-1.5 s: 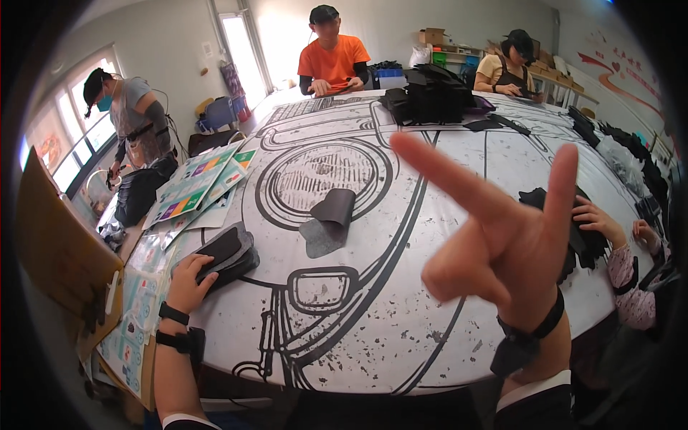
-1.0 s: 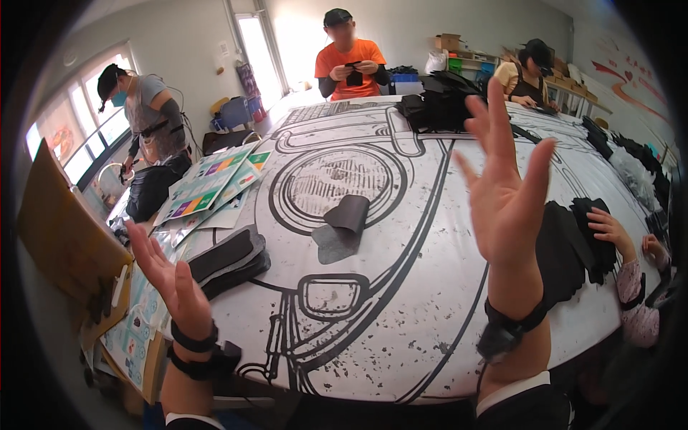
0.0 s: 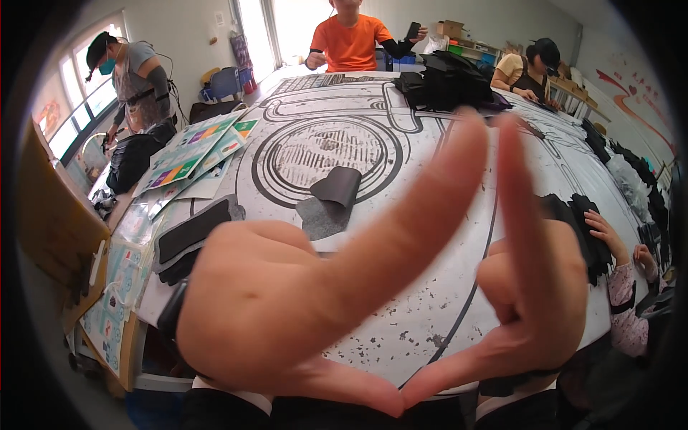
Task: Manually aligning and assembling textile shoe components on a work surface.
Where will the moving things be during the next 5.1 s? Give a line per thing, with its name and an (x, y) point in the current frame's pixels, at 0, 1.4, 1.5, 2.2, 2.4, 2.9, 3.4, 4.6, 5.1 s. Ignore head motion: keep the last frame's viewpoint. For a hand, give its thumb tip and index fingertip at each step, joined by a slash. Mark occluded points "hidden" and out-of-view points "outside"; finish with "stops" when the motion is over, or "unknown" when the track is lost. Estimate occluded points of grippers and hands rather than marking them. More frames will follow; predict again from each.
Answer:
grey fabric shoe piece with dark backing: (330, 201) (340, 200) (340, 200) (423, 256) (426, 263) (414, 274) (424, 267) (437, 235) (434, 272)
left hand: (350, 419)/(368, 125) (329, 191)/(332, 191) (329, 189)/(332, 190) (405, 218)/(419, 174) (412, 218)/(422, 177) (415, 221)/(425, 193) (419, 222)/(434, 200) (398, 219)/(399, 215) (437, 266)/(439, 239)
right hand: (432, 385)/(426, 199) (441, 279)/(449, 264) (446, 273)/(453, 261) (438, 266)/(465, 245) (431, 286)/(467, 265) (615, 264)/(528, 209) (415, 294)/(454, 235) (475, 224)/(469, 234) (456, 231)/(455, 250)

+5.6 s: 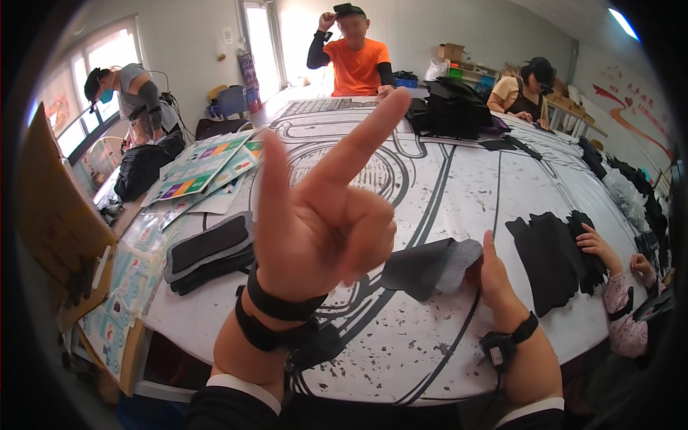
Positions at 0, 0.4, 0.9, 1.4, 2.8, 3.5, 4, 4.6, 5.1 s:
grey fabric shoe piece with dark backing: (432, 268) (431, 263) (427, 264) (459, 264) (427, 267) (432, 268) (439, 250) (437, 262) (438, 262)
left hand: (325, 135)/(359, 93) (345, 186)/(262, 56) (222, 119)/(355, 80) (430, 361)/(460, 161) (361, 330)/(384, 251) unknown
right hand: (488, 232)/(453, 253) (486, 232)/(454, 254) (481, 234)/(450, 257) (474, 355)/(515, 213) (471, 262)/(468, 255) (470, 254)/(466, 251) (450, 310)/(479, 239) (493, 281)/(489, 238) (499, 337)/(502, 311)

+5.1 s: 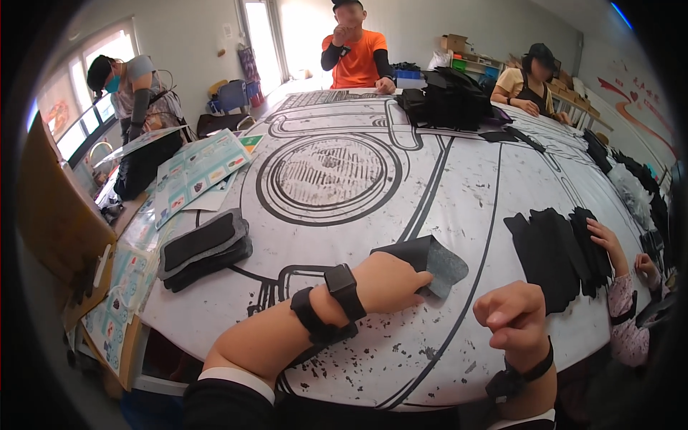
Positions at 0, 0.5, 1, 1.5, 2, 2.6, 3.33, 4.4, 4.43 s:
grey fabric shoe piece with dark backing: (430, 262) (430, 268) (433, 267) (424, 250) (378, 277) (405, 288) (377, 272) (384, 291) (388, 291)
left hand: (420, 303)/(426, 282) (431, 300)/(427, 282) (429, 297)/(421, 276) (430, 263)/(389, 252) (376, 273)/(354, 286) (394, 304)/(382, 298) (318, 267)/(323, 248) (327, 273)/(332, 264) (325, 272)/(330, 265)
right hand: (485, 353)/(489, 326) outside (471, 271)/(484, 222) (469, 246)/(449, 244) (417, 304)/(377, 315) (423, 288)/(411, 292) (463, 265)/(459, 270) (473, 264)/(494, 219) (469, 267)/(480, 222)

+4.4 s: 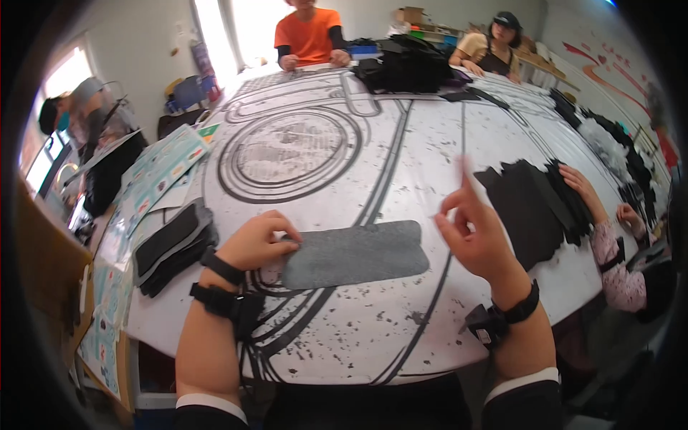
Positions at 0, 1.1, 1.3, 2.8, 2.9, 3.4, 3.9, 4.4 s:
black oblong shoe padding piece: hidden hidden hidden (522, 214) (522, 214) (517, 204) (510, 197) (480, 178)
left hand: (293, 249)/(297, 241) (289, 237)/(294, 228) (285, 237)/(289, 228) (287, 240)/(286, 231) (289, 237)/(287, 228) (291, 237)/(292, 227) (286, 234)/(288, 199) (225, 195)/(166, 150)
right hand: (440, 221)/(444, 173) (436, 221)/(438, 165) (440, 218)/(441, 168) (494, 217)/(499, 203) (508, 197)/(511, 181) (517, 195)/(518, 183) (516, 204)/(516, 176) (495, 189)/(486, 177)

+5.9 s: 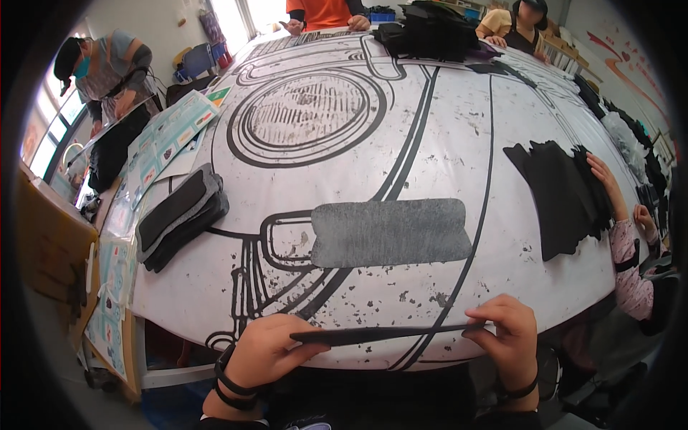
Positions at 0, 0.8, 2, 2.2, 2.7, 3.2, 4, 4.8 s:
grey fabric shoe piece with dark backing: (390, 233) (390, 233) (383, 301) stops
black oblong shoe padding piece: (385, 333) (388, 284) (384, 332) (389, 335) (514, 261) (517, 257) (378, 357) (388, 342)
left hand: (322, 350)/(323, 335) (315, 305)/(314, 288) (304, 352)/(305, 341) (301, 345)/(305, 333) (301, 342)/(318, 326) (291, 345)/(321, 327) (315, 394)/(297, 290) (303, 341)/(312, 318)
right hand: (464, 333)/(469, 317) (465, 293)/(468, 281) (463, 345)/(465, 334) (467, 344)/(471, 334) (533, 323)/(533, 292) (536, 308)/(540, 277) (479, 385)/(456, 371) (469, 335)/(468, 322)

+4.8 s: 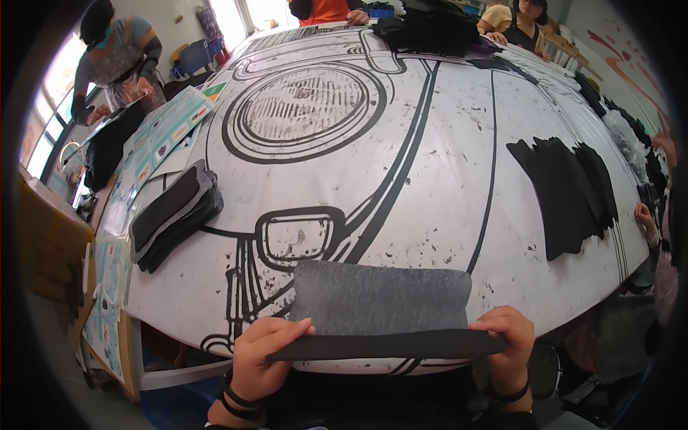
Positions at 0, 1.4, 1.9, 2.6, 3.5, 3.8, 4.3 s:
black oblong shoe padding piece: (387, 345) (344, 387) (279, 365) (341, 352) (384, 313) (382, 313) (383, 304)
left hand: (297, 345)/(306, 321) (285, 361)/(282, 351) (256, 331)/(250, 323) (241, 344)/(257, 331) (300, 338)/(287, 341) (302, 335)/(291, 337) (306, 332)/(295, 330)
right hand: (471, 337)/(470, 324) (494, 349)/(542, 317) (554, 367)/(645, 261) (416, 389)/(414, 349) (464, 335)/(473, 331) (453, 344)/(463, 339) (461, 326)/(467, 324)

